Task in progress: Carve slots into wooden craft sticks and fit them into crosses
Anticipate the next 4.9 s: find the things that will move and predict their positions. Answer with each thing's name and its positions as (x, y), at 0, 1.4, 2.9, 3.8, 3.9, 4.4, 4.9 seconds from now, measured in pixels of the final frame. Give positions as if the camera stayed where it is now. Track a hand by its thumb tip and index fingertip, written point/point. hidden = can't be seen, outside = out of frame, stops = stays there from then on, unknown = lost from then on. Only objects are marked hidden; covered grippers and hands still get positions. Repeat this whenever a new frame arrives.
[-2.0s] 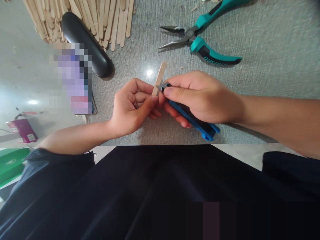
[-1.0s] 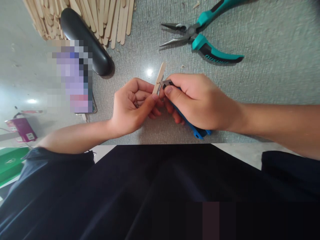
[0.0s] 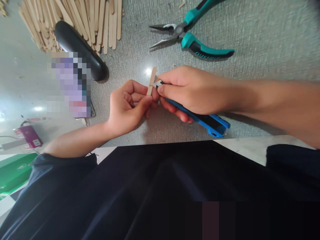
wooden craft stick: (151, 86) (152, 84) (153, 86) (154, 90) (157, 98) (162, 114) (166, 125)
blue and black utility knife: (193, 112) (185, 114) (187, 114) (190, 96) (192, 93) (197, 107) (195, 118)
left hand: (163, 94)/(147, 98) (159, 91)/(149, 97) (161, 94)/(145, 99) (150, 95)/(150, 97) (150, 104)/(152, 100) (159, 129)/(148, 125) (157, 139)/(162, 137)
right hand: (145, 95)/(161, 103) (154, 95)/(165, 105) (148, 100)/(162, 109) (163, 92)/(171, 99) (166, 88)/(183, 97) (174, 101)/(194, 108) (170, 114)/(176, 118)

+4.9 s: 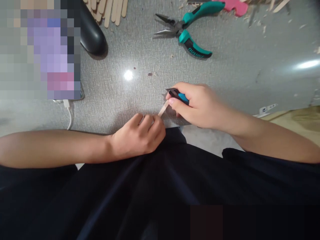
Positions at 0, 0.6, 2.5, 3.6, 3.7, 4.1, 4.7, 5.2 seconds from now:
wooden craft stick: (162, 110) (163, 97) (159, 99) (161, 98) (161, 98) (161, 97) stops
blue and black utility knife: (187, 103) (194, 104) hidden (205, 115) (206, 116) (202, 120) (212, 114) (200, 111)
left hand: (156, 122)/(158, 122) (147, 110)/(152, 111) (151, 116)/(159, 106) (151, 116)/(159, 105) (151, 117)/(160, 106) stops
right hand: (166, 101)/(170, 105) (172, 98)/(181, 106) unknown

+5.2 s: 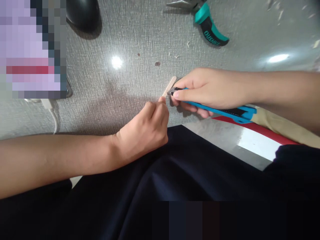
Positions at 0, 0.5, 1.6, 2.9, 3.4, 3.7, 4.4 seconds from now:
wooden craft stick: (167, 90) (167, 89) (167, 90) (176, 49) (175, 50) (171, 54) (170, 56)
blue and black utility knife: (213, 108) (205, 108) (205, 105) (199, 72) (202, 85) (207, 81) (245, 62)
left hand: (155, 116)/(163, 104) (156, 114)/(165, 103) (155, 115)/(163, 105) (176, 57)/(168, 77) (178, 60)/(168, 78) (173, 68)/(167, 90) (167, 71)/(169, 85)
right hand: (169, 98)/(180, 106) (172, 95)/(183, 103) (168, 97)/(178, 97) (176, 70)/(185, 79) (168, 70)/(180, 85) (172, 46)/(184, 85) outside/(215, 75)

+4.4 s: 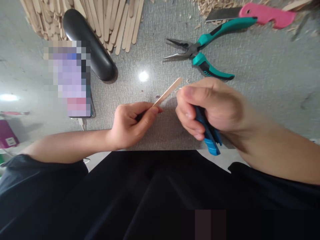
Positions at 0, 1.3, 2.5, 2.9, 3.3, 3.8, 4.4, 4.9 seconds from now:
wooden craft stick: (163, 97) (143, 95) (159, 95) (160, 96) (161, 98) (161, 96) (162, 104) (162, 96)
blue and black utility knife: (202, 121) (182, 117) (180, 120) (181, 119) (187, 128) (189, 124) (220, 108) (184, 107)
left hand: (159, 108)/(163, 117) (161, 104)/(152, 109) (163, 112)/(149, 116) (162, 110)/(150, 116) (158, 111)/(152, 117) (160, 110)/(150, 115) (152, 111)/(152, 116) (151, 105)/(144, 114)
right hand: (169, 86)/(191, 121) (162, 98)/(177, 114) (158, 107)/(171, 121) (157, 107)/(172, 120) (154, 111)/(165, 119) (155, 111)/(161, 117) (179, 100)/(168, 102) (166, 109)/(168, 101)

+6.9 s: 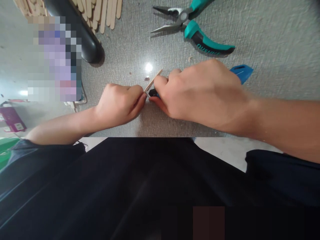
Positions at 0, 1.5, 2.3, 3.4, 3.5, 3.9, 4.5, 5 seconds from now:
wooden craft stick: (151, 84) (147, 79) (146, 79) (151, 86) (151, 86) (149, 82) (148, 83) (141, 69)
blue and black utility knife: (198, 85) (190, 85) (187, 85) (194, 78) (193, 78) (191, 81) (194, 79) (186, 92)
left hand: (142, 96)/(132, 106) (140, 96)/(132, 104) (141, 92)/(128, 103) (143, 96)/(132, 105) (143, 96)/(132, 105) (142, 95)/(131, 104) (141, 90)/(131, 100) (134, 74)/(124, 91)
right hand: (152, 98)/(163, 91) (146, 94)/(154, 84) (145, 91)/(156, 82) (147, 96)/(169, 77) (147, 96)/(168, 78) (144, 91)/(162, 82) (150, 92)/(163, 80) (159, 96)/(161, 79)

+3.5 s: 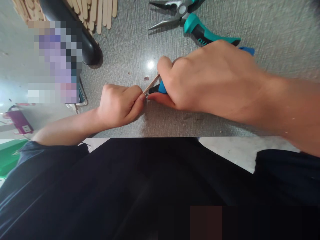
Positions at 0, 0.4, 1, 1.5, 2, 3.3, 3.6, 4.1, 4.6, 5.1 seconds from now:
wooden craft stick: (150, 85) (149, 81) (148, 83) (140, 68) (147, 81) (145, 84) (146, 82) (147, 76) (144, 75) (145, 74)
blue and black utility knife: (195, 75) (193, 79) (195, 76) (188, 91) (190, 78) (192, 79) (191, 79) (188, 76) (188, 76) (191, 77)
left hand: (142, 96)/(132, 105) (142, 95)/(131, 105) (140, 90)/(131, 100) (132, 74)/(124, 92) (141, 86)/(133, 96) (136, 95)/(132, 99) (132, 102)/(133, 101) (141, 89)/(135, 94) (138, 91)/(134, 96) (139, 88)/(135, 92)
right hand: (147, 95)/(169, 76) (144, 91)/(163, 80) (150, 92)/(164, 78) (159, 96)/(162, 78) (155, 88)/(165, 77) (151, 91)/(155, 72) (149, 91)/(153, 71) (150, 86)/(158, 63) (147, 86)/(147, 63) (148, 84)/(152, 71)

